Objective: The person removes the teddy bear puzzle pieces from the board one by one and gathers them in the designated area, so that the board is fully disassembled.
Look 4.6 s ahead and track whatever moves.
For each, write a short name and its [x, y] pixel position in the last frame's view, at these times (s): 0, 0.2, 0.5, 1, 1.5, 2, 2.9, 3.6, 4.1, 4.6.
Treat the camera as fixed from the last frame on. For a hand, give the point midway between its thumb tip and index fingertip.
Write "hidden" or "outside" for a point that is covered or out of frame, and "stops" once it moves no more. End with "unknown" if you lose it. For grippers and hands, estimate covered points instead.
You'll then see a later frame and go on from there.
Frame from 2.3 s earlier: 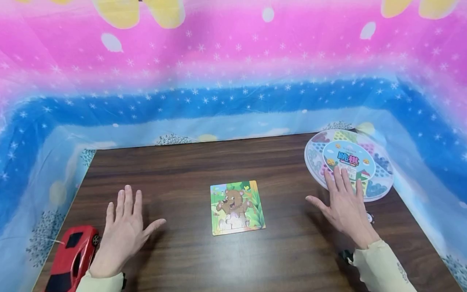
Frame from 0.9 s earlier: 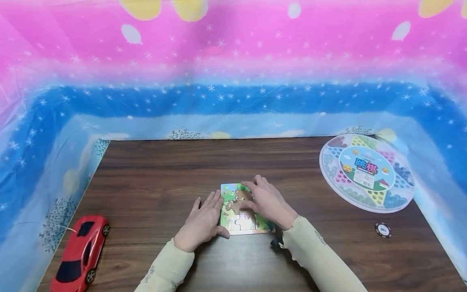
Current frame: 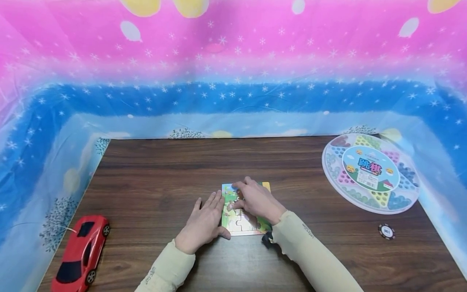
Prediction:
blue and green corner puzzle piece: [231, 195] [231, 195] [230, 195] [230, 195] [231, 194] [230, 194] [282, 184] [286, 191] stops
right hand: [227, 193] [227, 194] [227, 194] [228, 194] [228, 193] [227, 193] [277, 178] [283, 185] stops

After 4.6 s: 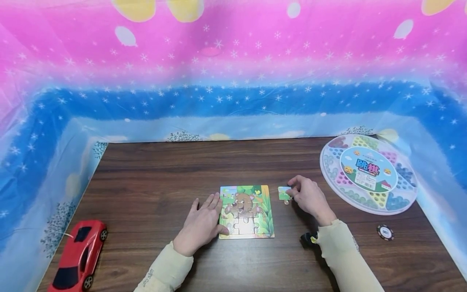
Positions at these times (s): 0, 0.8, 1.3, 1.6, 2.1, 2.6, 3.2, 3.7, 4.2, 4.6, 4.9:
right hand: [281, 186] [278, 189] [274, 183] [257, 187] [239, 193] stops

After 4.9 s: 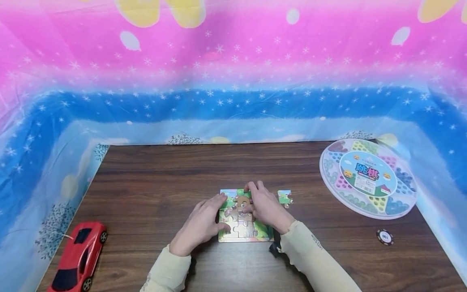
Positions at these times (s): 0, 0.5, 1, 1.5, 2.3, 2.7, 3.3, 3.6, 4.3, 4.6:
bear head puzzle piece: [243, 198] [243, 198] [243, 198] [243, 197] [283, 184] [305, 194] stops
left hand: [225, 208] [224, 216] stops
right hand: [239, 197] [239, 197] [238, 197] [238, 197] [280, 185] [301, 186] [300, 190] [299, 190] [297, 189] [275, 192]

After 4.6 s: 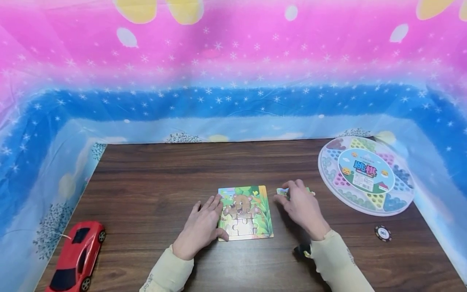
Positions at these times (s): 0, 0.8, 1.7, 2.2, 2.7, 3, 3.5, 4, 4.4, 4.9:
green and yellow corner puzzle piece: [258, 196] [258, 196] [257, 195] [256, 195] [257, 195] [258, 194] [276, 185] [322, 187] [321, 192] [320, 193]
right hand: [274, 190] [249, 194] [250, 195] [251, 194] [250, 195] [249, 194] [270, 179] [316, 182] [316, 185] [318, 187]

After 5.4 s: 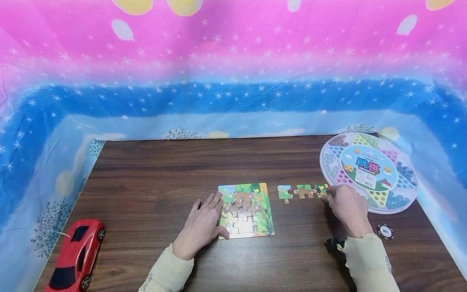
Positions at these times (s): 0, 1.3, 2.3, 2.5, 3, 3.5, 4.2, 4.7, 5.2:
right hand: [315, 192] [259, 196] [227, 205] [227, 205] [227, 206] [227, 206] [227, 207] [227, 205] [235, 201]

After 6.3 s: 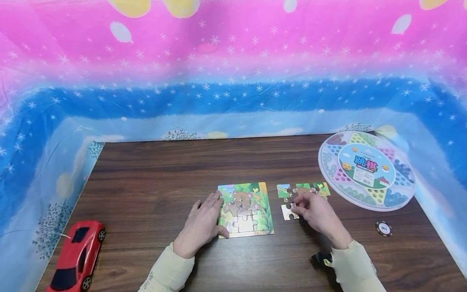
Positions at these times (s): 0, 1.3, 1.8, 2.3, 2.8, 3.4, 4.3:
right hand: [286, 203] [285, 204] [285, 205] [285, 202] [261, 205] [244, 207] [239, 204]

